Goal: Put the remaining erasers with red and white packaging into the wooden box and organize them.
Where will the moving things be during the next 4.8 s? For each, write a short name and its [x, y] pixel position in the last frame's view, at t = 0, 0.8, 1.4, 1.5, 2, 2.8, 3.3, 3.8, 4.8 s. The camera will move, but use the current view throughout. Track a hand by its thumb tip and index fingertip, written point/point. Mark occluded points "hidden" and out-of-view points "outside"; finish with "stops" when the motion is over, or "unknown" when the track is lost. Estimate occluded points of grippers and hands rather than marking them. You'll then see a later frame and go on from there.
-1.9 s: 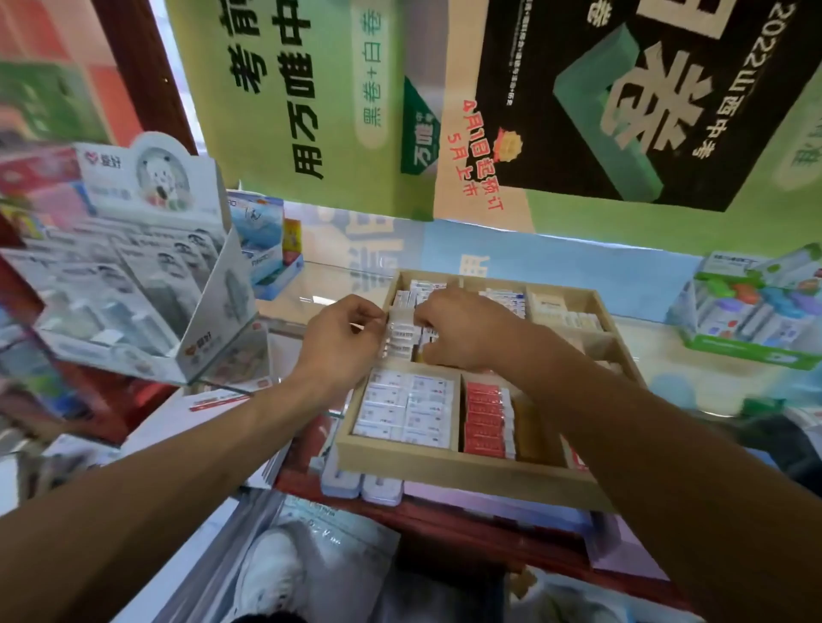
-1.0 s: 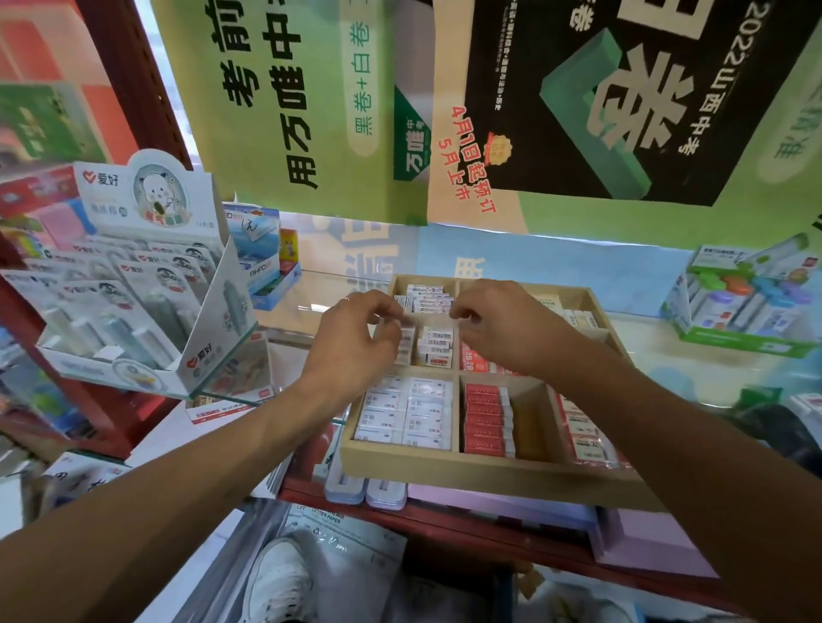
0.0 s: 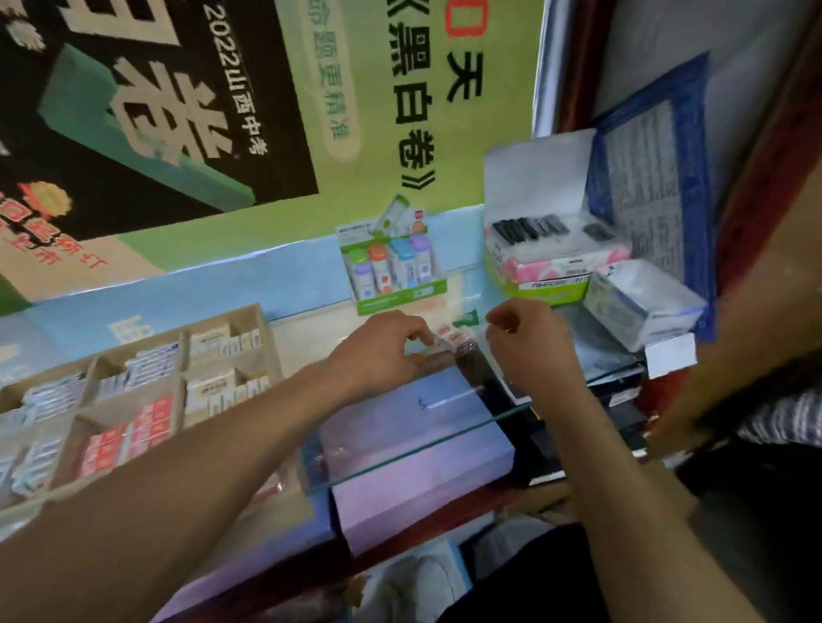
bunch of small red and white erasers: [452, 338] [406, 366] [409, 358] [414, 359] [397, 362] [168, 419] [20, 452] [40, 464] [39, 468]
left hand: [435, 358]/[432, 341] [393, 382]/[404, 345] [379, 349]/[401, 338] [392, 354]/[414, 347] [383, 369]/[389, 346] [121, 444]/[137, 400] outside outside outside
right hand: [496, 329]/[487, 319] [461, 368]/[463, 358] [429, 368]/[443, 330] [441, 359]/[445, 339] [414, 348]/[427, 333] [153, 433]/[161, 401] outside outside outside

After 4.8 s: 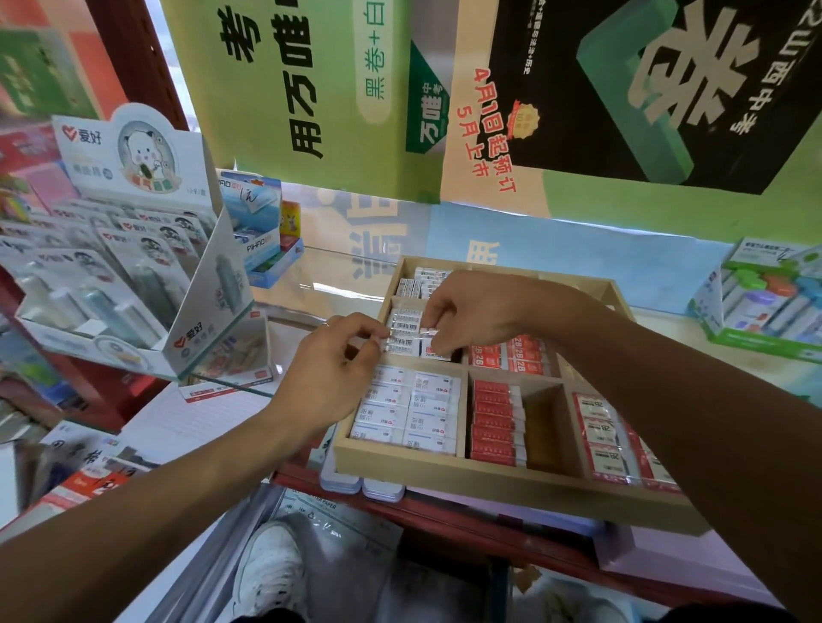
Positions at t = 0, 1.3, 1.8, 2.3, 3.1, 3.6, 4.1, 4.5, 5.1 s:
left hand: [373, 335]/[389, 331] [378, 339]/[392, 331] [427, 389]/[435, 373] [543, 446]/[522, 404] [521, 488]/[505, 390] [460, 498]/[443, 377] [453, 495]/[438, 381] [455, 496]/[438, 382] [463, 496]/[444, 378]
right hand: [430, 346]/[424, 337] [452, 380]/[437, 364] [569, 400]/[544, 376] [629, 403]/[619, 367] [618, 416]/[609, 376] [563, 379]/[541, 372] [530, 395]/[519, 390] [528, 410]/[508, 417] [523, 417]/[509, 423]

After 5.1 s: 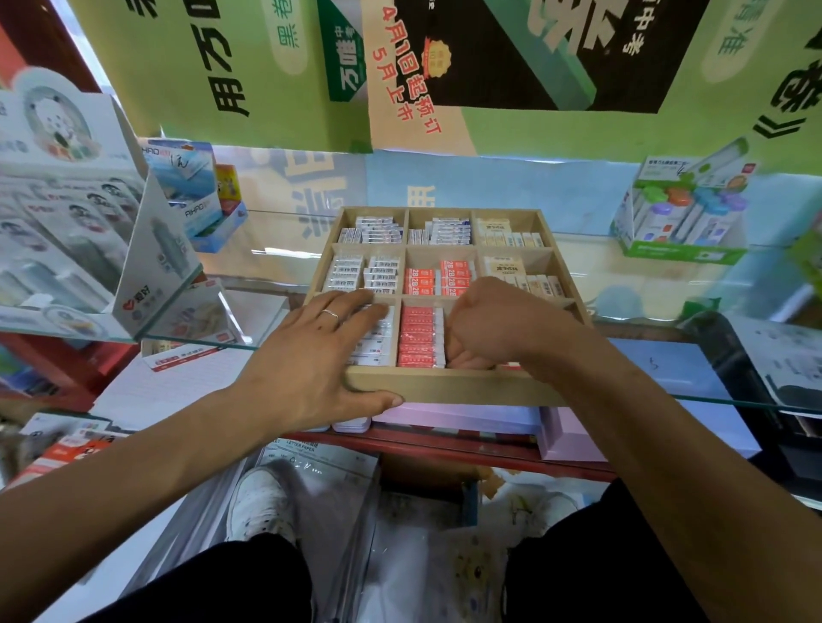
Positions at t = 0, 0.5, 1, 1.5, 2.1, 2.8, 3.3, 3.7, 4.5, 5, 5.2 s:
left hand: [398, 398]/[380, 307] [400, 399]/[381, 309] [401, 398]/[382, 309] [394, 403]/[360, 318] [377, 395]/[358, 322] [325, 425]/[329, 338] [431, 401]/[408, 333] [476, 412]/[514, 325] [452, 440]/[503, 359] [452, 440]/[512, 375] [494, 425]/[520, 365]
right hand: [445, 327]/[437, 337] [450, 323]/[445, 321] [440, 314]/[431, 295] [449, 324]/[448, 328] [437, 321]/[427, 309] [421, 340]/[430, 336] [530, 326]/[520, 312] [528, 312]/[561, 296] [531, 353]/[534, 322] [540, 374]/[563, 337] [544, 366]/[549, 325]

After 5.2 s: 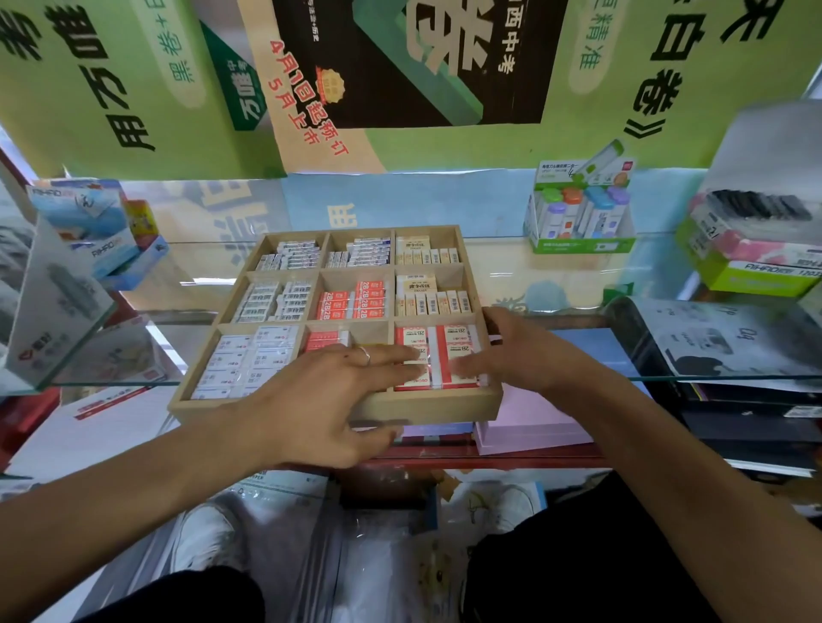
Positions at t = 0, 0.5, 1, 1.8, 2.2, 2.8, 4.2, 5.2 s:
left hand: [396, 428]/[421, 368] [382, 300]/[398, 283] [382, 296]/[397, 276] [384, 297]/[398, 279] [385, 296]/[397, 278] [376, 272]/[393, 259] [348, 306]/[369, 289] [295, 359]/[300, 335]
right hand: [443, 366]/[451, 327] [448, 265]/[445, 280] [429, 271]/[427, 283] [470, 288]/[454, 287] [455, 295]/[440, 291] [445, 256]/[437, 241] [382, 301]/[357, 275] [330, 319]/[320, 309]

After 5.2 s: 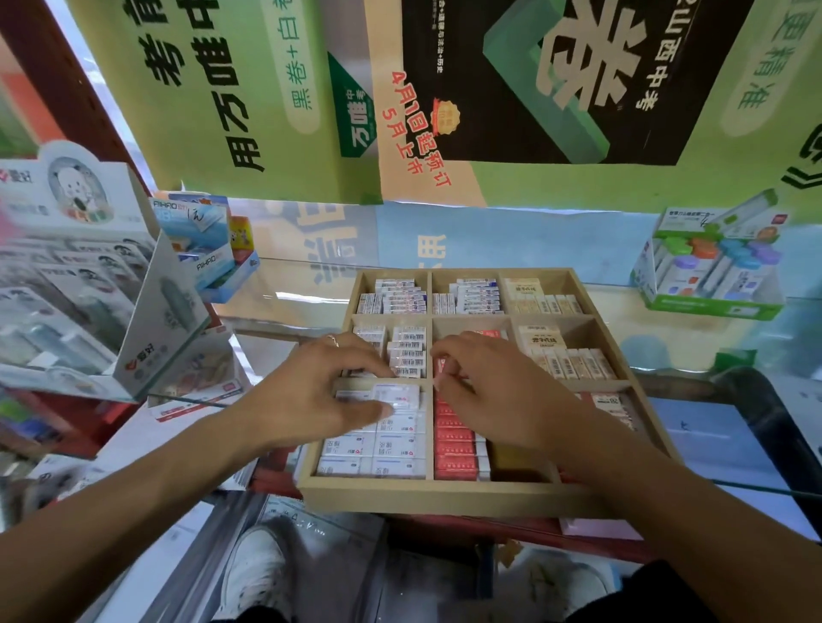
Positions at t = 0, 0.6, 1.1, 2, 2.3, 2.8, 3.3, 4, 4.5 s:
bunch of small red and white erasers: [408, 344] [408, 344] [408, 344] [415, 359] [416, 360] [415, 362] [416, 369] stops
left hand: [393, 414]/[395, 383] [411, 425]/[408, 392] [365, 352]/[386, 353] [371, 355]/[424, 353] [372, 355]/[423, 351] [378, 356]/[428, 347] [383, 357]/[438, 362] [370, 363]/[431, 365] [372, 366]/[428, 366]
right hand: [431, 370]/[418, 356] [430, 385]/[416, 377] [445, 345]/[429, 338] [451, 352]/[429, 331] [457, 359]/[430, 328] [458, 362]/[431, 332] [460, 360]/[431, 329] [466, 357]/[434, 331] [471, 357]/[436, 330]

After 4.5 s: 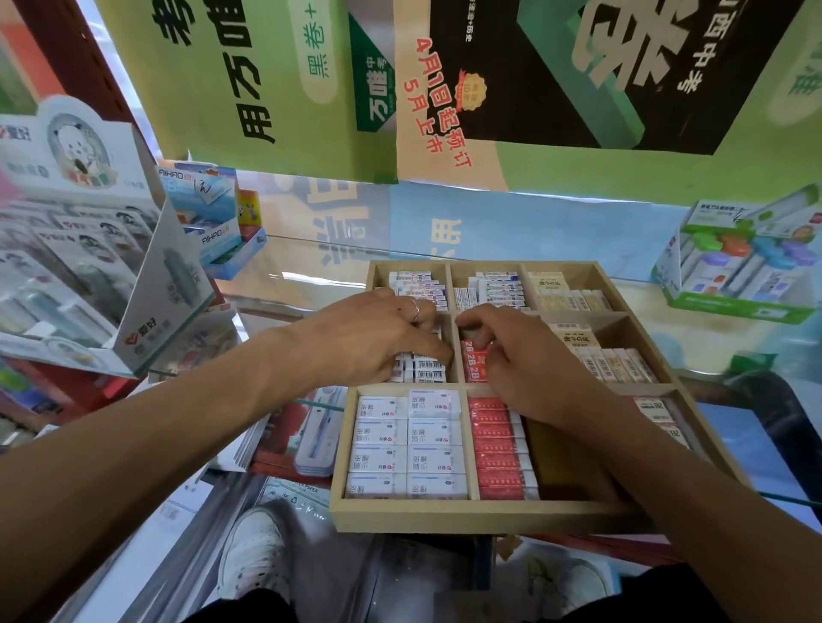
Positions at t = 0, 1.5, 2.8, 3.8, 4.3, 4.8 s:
bunch of small red and white erasers: [429, 364] hidden [427, 343] stops
left hand: [383, 352]/[442, 355] [390, 367]/[451, 380] [387, 276]/[401, 271] [393, 291]/[411, 299] [383, 305]/[420, 297] [362, 305]/[404, 302]
right hand: [488, 348]/[452, 317] [486, 354]/[462, 342] [490, 271]/[473, 268] [476, 292]/[466, 296] stops

